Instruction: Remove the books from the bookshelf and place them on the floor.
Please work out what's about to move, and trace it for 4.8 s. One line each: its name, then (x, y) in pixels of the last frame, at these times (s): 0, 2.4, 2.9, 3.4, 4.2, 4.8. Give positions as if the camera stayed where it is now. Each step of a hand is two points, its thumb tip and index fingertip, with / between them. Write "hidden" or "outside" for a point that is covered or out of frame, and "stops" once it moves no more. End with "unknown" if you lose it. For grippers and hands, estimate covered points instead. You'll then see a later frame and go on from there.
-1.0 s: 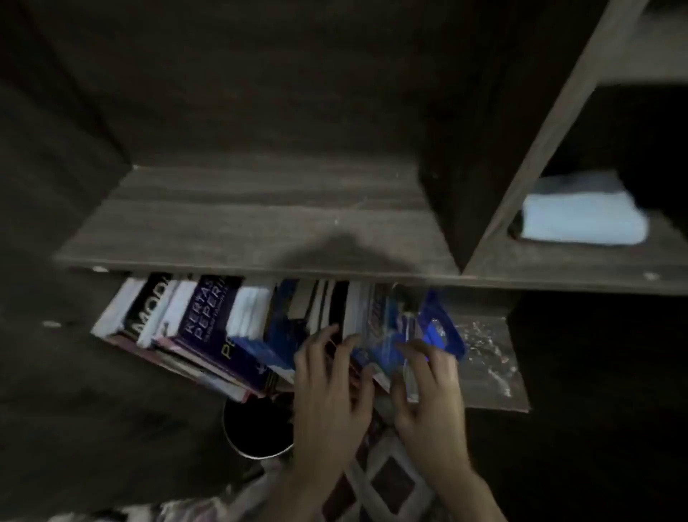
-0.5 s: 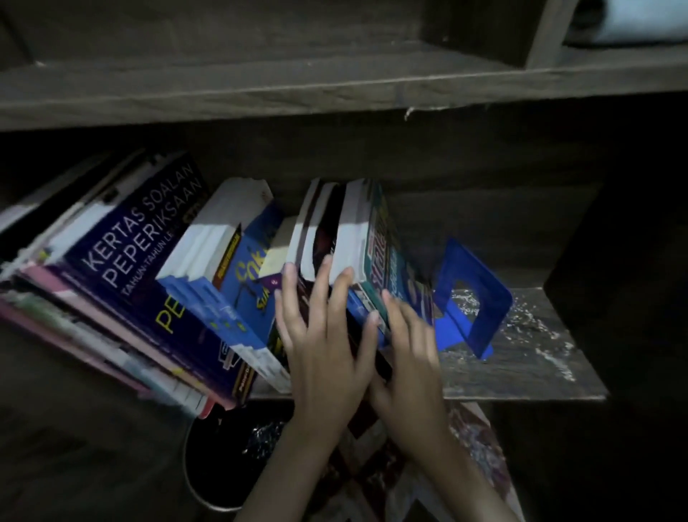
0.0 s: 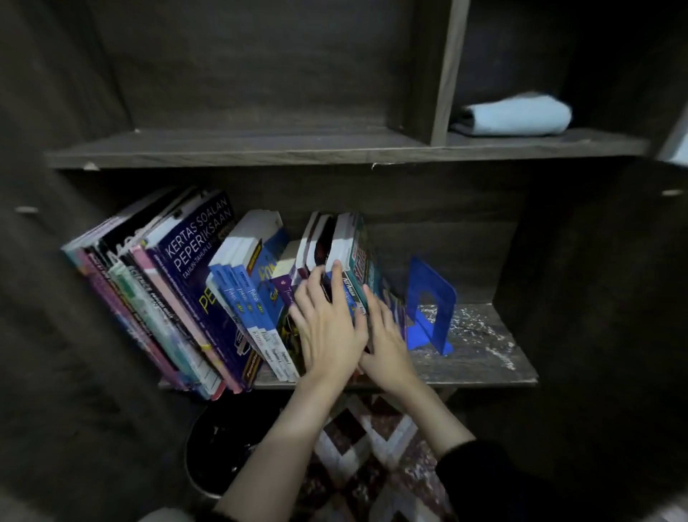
teal Strategi textbook: (360, 274) (460, 497) (440, 491) stops
book stack with yellow-white comic cover: (317, 253) (317, 253) (317, 253) (317, 253) (357, 286) (355, 288)
right hand: (350, 341)/(365, 281) (473, 520)/(463, 472) (451, 491)/(443, 471) (379, 353)/(364, 353) (347, 341)/(374, 293) (344, 349)/(366, 299)

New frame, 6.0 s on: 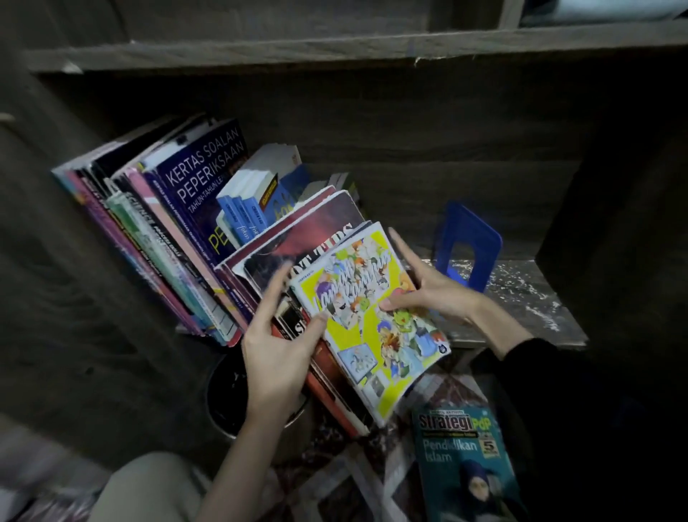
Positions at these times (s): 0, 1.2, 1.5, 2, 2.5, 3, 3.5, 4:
book stack with yellow-white comic cover: (360, 317) (480, 467) (479, 462) (424, 436) stops
green Concise book stack: (342, 188) (342, 188) (342, 188) (342, 188) (342, 188) (359, 221) (372, 242) (425, 380)
left hand: (328, 311)/(289, 256) (448, 452)/(448, 418) (446, 456)/(448, 421) (444, 421)/(442, 408) (336, 260)/(326, 231) (373, 234)/(342, 194) (365, 243)/(349, 206) (353, 332)/(348, 298)
right hand: (380, 311)/(381, 231) (492, 470)/(479, 423) (487, 459)/(483, 425) (461, 416)/(457, 413) (366, 293)/(357, 285) (360, 295)/(369, 235) (368, 281)/(367, 243) (430, 354)/(422, 282)

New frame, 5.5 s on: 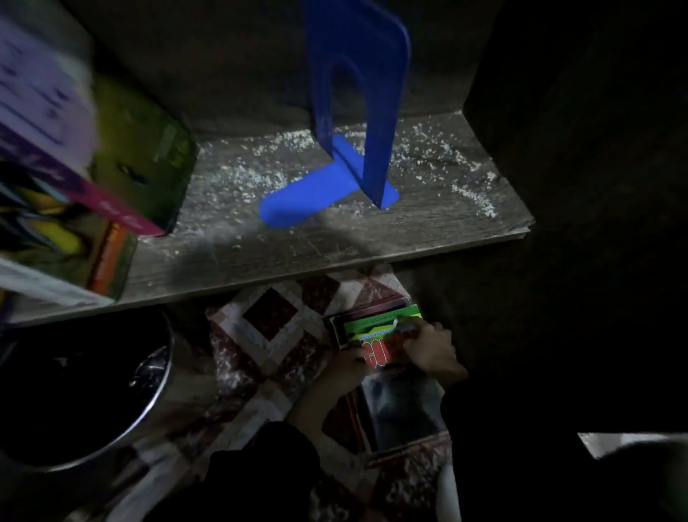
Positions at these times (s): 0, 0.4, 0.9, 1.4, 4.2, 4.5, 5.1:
green Concise book stack: (392, 377) (339, 416) stops
thick purple novel: (91, 140) (91, 140) (59, 88) (105, 93) outside stops
blue Fokus book stack: (54, 242) (54, 242) (54, 242) (54, 242) (54, 242) (23, 99) outside
left hand: (380, 379)/(379, 364) (251, 340)/(260, 352) outside outside outside unknown
right hand: (402, 341)/(402, 319) (267, 319)/(235, 327) outside (124, 199)/(81, 141) (96, 263)/(29, 192) outside outside

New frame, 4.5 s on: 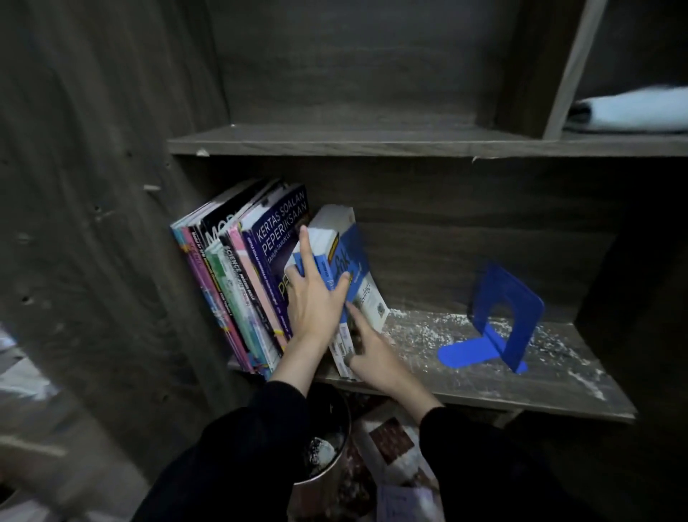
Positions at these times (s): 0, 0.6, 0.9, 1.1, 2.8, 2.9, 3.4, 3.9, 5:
blue Fokus book stack: (344, 280) (354, 295) (400, 400) (412, 475) outside outside (359, 494) stops
yellow Cerita Hantu book stack: hidden (325, 288) (325, 288) (325, 288) (325, 288) (325, 288) (325, 288) (332, 273) (401, 408)
left hand: (346, 270)/(299, 226) (355, 285)/(333, 249) (351, 302)/(318, 270) (331, 356)/(314, 333) (385, 518)/(377, 510) (388, 506)/(383, 509) (353, 345)/(353, 346) (328, 285)/(305, 241) (360, 348)/(362, 312)
right hand: (351, 357)/(343, 297) (352, 362)/(358, 295) (406, 353)/(408, 307) (427, 424)/(414, 374) outside/(440, 498) (433, 519)/(432, 488) (382, 375)/(365, 374) (320, 337)/(331, 292) (422, 405)/(433, 321)

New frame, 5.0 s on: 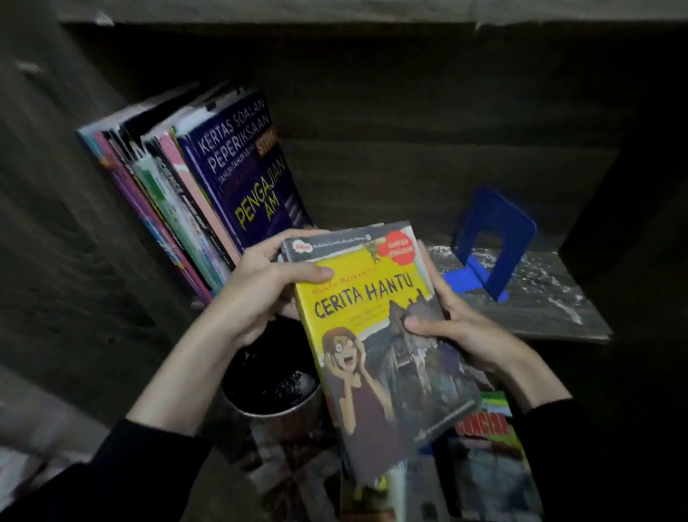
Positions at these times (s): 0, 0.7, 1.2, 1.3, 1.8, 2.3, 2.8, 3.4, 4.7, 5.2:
yellow Cerita Hantu book stack: (376, 339) (403, 449) (398, 438) (396, 438) (361, 425) (361, 425) (361, 425) (361, 425) hidden hidden
navy Pengajian Am book stack: (247, 183) (247, 183) (247, 183) (247, 183) (247, 183) (267, 202) (282, 200) (321, 253) (400, 445) (395, 432)
left hand: (330, 277)/(331, 235) (373, 438)/(376, 402) (371, 436)/(366, 401) (369, 436)/(368, 401) (371, 366)/(377, 360) (190, 186)/(128, 120) (259, 170)/(200, 103) (297, 183)/(270, 98) (357, 427)/(357, 384) (367, 417)/(358, 383)
right hand: (400, 335)/(414, 246) (430, 462)/(415, 421) (416, 460)/(415, 413) (415, 465)/(421, 416) (374, 367)/(366, 357) (250, 276)/(245, 236) (256, 276)/(262, 205) (340, 230)/(349, 191) (429, 452)/(419, 401) (415, 445)/(421, 396)

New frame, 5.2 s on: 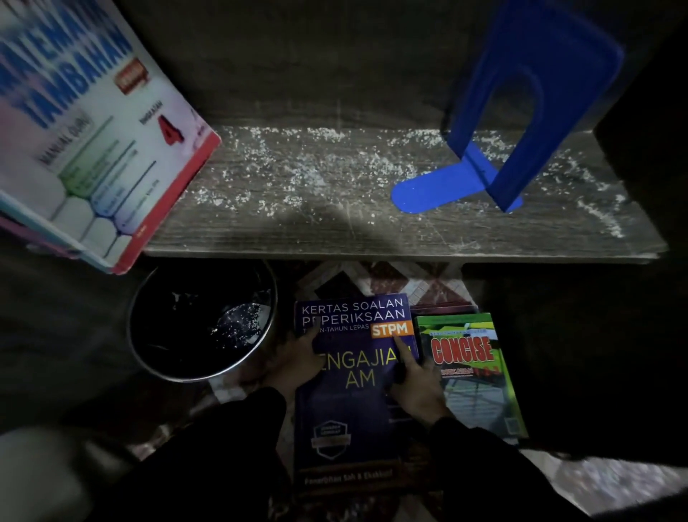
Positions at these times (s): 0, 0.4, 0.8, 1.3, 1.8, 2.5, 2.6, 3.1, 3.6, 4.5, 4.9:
navy Pengajian Am book stack: (360, 387) (350, 374) stops
pink Matematik Tambahan book stack: (91, 124) (91, 124) (91, 81) (95, 64) (59, 73) (418, 447) (449, 498) (524, 421) (527, 372) (616, 398) (616, 398)
left hand: (331, 357)/(320, 318) (285, 301)/(290, 312) outside outside outside (285, 314)/(250, 247) (346, 357)/(302, 268) (436, 387)/(433, 333) (438, 365)/(446, 320) (443, 363)/(439, 347) (150, 161)/(148, 113)
right hand: (388, 385)/(395, 329) (313, 315)/(299, 300) outside outside outside (461, 386)/(453, 258) (490, 424)/(459, 332) (546, 380)/(516, 340) (534, 357)/(516, 327) (463, 342)/(459, 341) (231, 206)/(203, 174)

